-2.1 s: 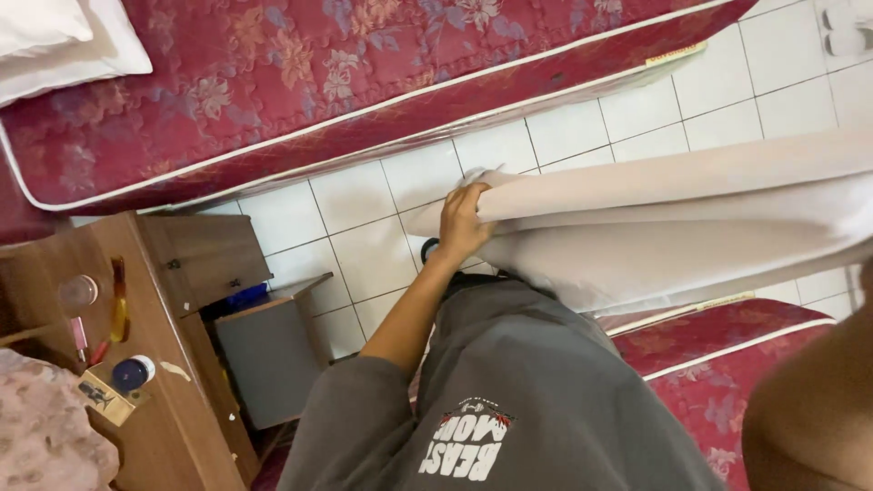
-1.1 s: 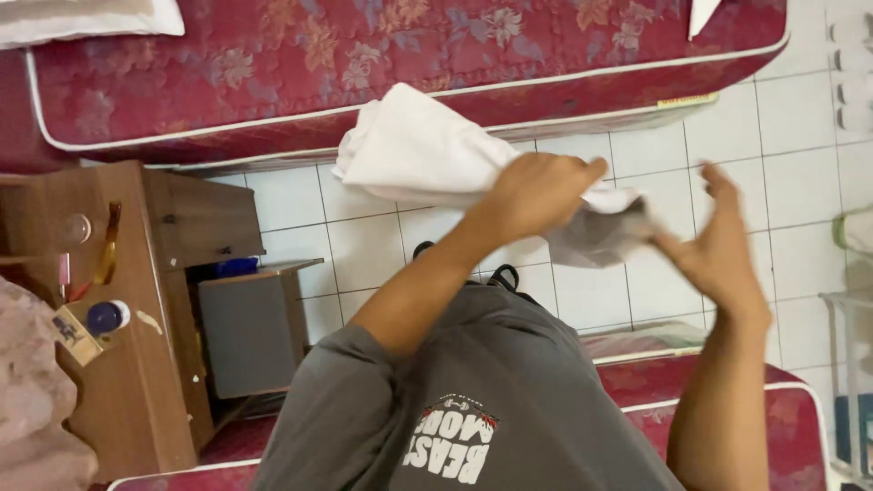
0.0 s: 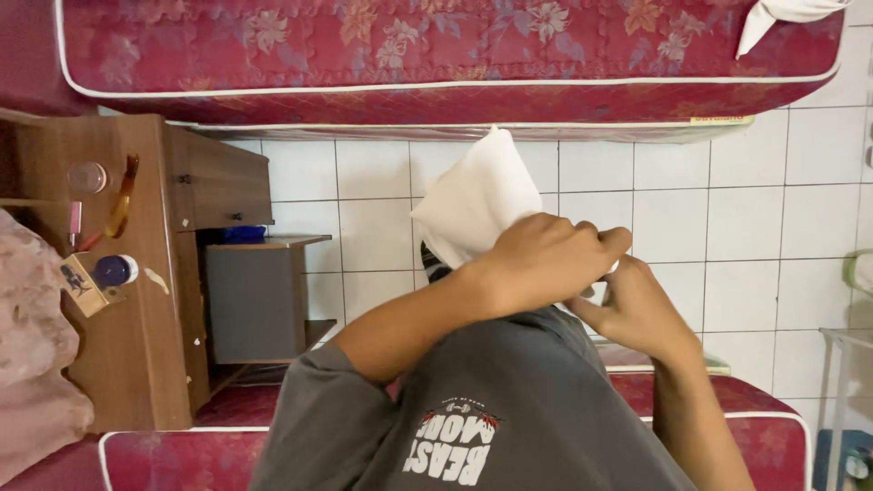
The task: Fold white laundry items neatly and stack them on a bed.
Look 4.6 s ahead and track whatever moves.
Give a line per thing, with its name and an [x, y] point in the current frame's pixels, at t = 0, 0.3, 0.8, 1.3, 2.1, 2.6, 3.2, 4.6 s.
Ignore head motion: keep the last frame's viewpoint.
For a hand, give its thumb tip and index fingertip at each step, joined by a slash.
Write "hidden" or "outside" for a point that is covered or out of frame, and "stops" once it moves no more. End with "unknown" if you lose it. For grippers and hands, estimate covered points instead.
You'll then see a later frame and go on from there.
white bed sheet: [484, 198] [476, 214] [505, 205] [507, 200] [552, 195] [620, 244] [633, 196] [601, 231]
left hand: [586, 267]/[601, 244] [585, 292]/[590, 246] [456, 178]/[464, 174] [507, 225]/[504, 201] [503, 105]/[492, 99] [545, 182]/[545, 196] [625, 40]/[606, 59] [540, 212]/[561, 167]
right hand: [571, 293]/[576, 272] [605, 263]/[593, 256] [590, 244]/[575, 239] [590, 243]/[579, 236] [656, 252]/[649, 258] [722, 275]/[714, 274] [713, 263]/[705, 257] [661, 271]/[657, 258]

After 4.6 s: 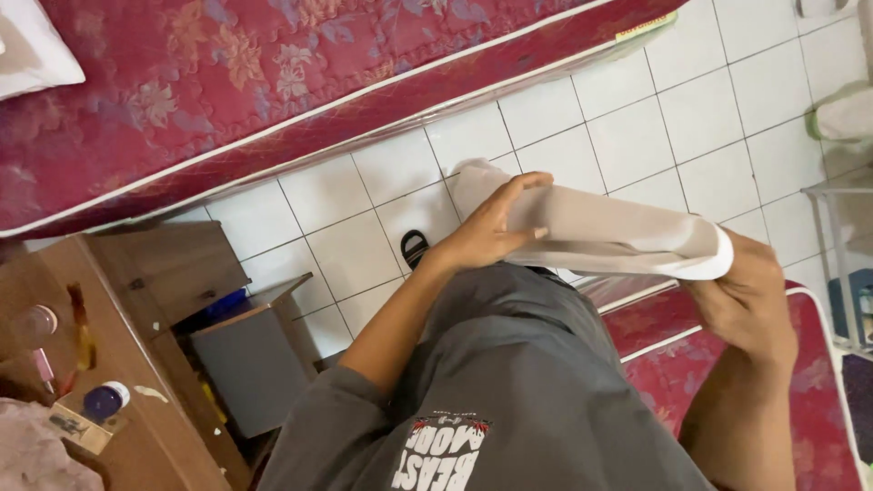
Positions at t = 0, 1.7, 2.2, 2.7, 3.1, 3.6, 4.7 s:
white bed sheet: [607, 232] [695, 179] [699, 182] [717, 169] [712, 214] [699, 202] [604, 149]
left hand: [539, 227]/[545, 177] [482, 198]/[484, 192] [465, 178]/[464, 163] [410, 173]/[412, 158] [344, 174]/[353, 185] [307, 109]/[309, 112] [510, 88]/[496, 81]

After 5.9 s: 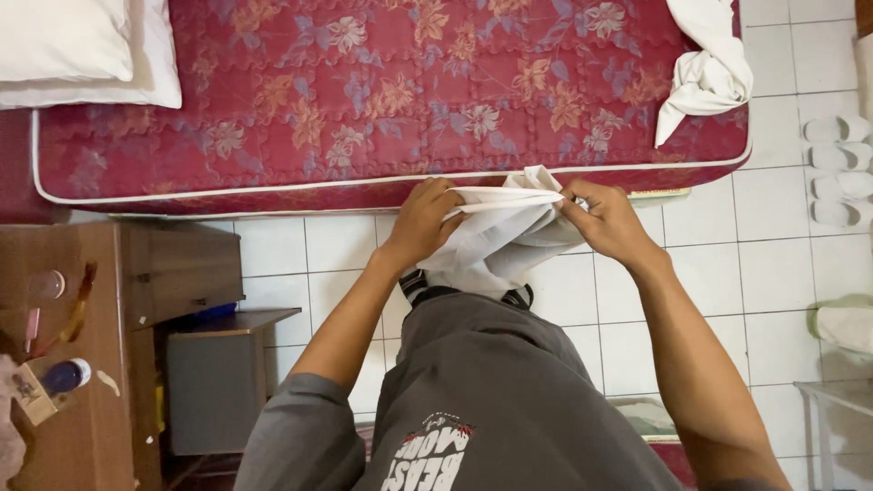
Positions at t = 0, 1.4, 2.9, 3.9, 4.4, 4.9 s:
white bed sheet: [502, 229] [452, 220] [449, 202] [461, 204] [465, 173] [474, 165]
left hand: [461, 216]/[457, 203] [443, 211]/[434, 180] [447, 191]/[448, 196] [415, 163]/[423, 173] [246, 91]/[260, 98] [255, 87]/[254, 91]
right hand: [557, 202]/[562, 210] [467, 206]/[465, 205] [454, 219]/[454, 209] [494, 171]/[503, 174] [693, 177]/[691, 168] [734, 184]/[747, 176]

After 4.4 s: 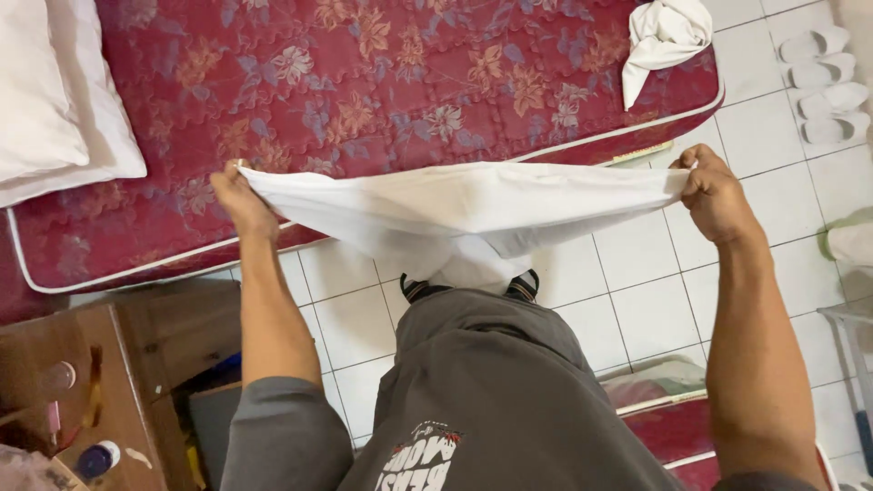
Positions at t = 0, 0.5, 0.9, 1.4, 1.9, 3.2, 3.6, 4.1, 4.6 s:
white bed sheet: [464, 211] [472, 202] [471, 233] [470, 193] [468, 187] [500, 215] [502, 254] [467, 213] [443, 218]
left hand: [229, 169]/[245, 172] [239, 168]/[239, 172] [217, 195]/[214, 198] [223, 133]/[216, 136] [269, 120]/[263, 130] [494, 246]/[493, 243] [509, 319]/[514, 310] [364, 252]/[361, 243] [111, 222]/[107, 221]
right hand: [691, 178]/[687, 169] [730, 173]/[742, 163] [762, 207]/[766, 208] [747, 170]/[761, 174] [690, 155]/[701, 152] [521, 275]/[519, 247] [538, 200]/[560, 180] [587, 142]/[589, 144] [824, 80]/[851, 55]

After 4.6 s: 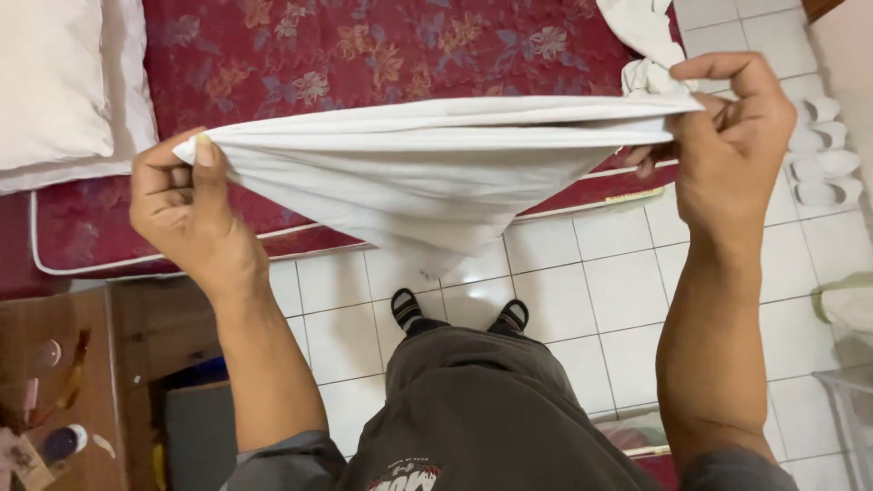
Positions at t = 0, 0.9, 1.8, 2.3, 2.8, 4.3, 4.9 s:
white bed sheet: [436, 164] [453, 247] [337, 337] [340, 349] [369, 370] outside [419, 370]
left hand: [209, 140]/[205, 143] [245, 194]/[245, 204] [112, 316]/[130, 309] [121, 322]/[142, 319] [193, 328]/[205, 322] [280, 385]/[342, 389] [341, 451]/[323, 418]
right hand: [695, 92]/[705, 74] [725, 147]/[710, 143] [607, 268]/[586, 251] [585, 269]/[585, 279] [585, 303]/[590, 296] [402, 387]/[403, 372] [440, 323]/[436, 319]

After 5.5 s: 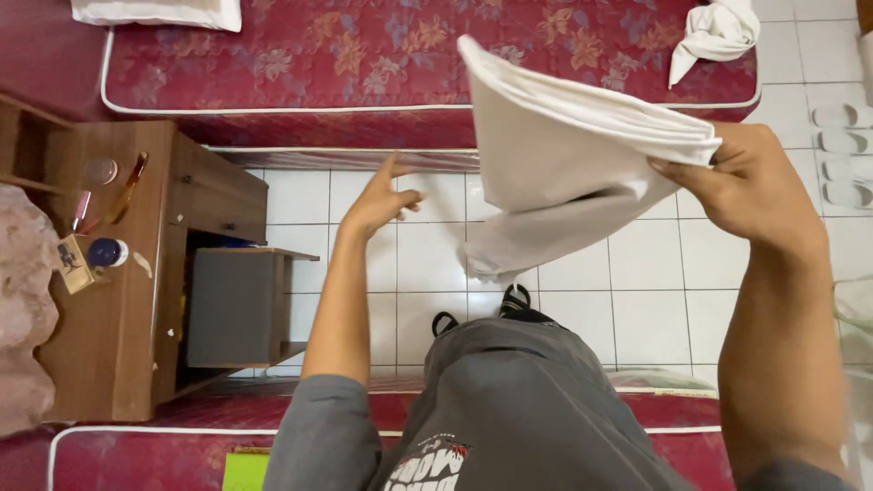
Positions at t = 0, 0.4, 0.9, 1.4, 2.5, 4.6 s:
white bed sheet: [566, 157] [603, 265] [594, 284] [551, 175] [501, 74] [424, 41]
left hand: [418, 194]/[392, 151] [530, 202]/[531, 176] [556, 246]/[562, 248] [411, 152]/[415, 149] [396, 83]/[378, 23] outside
right hand: [664, 155]/[652, 142] [677, 307]/[666, 300] [676, 346]/[672, 339] [693, 150]/[688, 141] outside outside

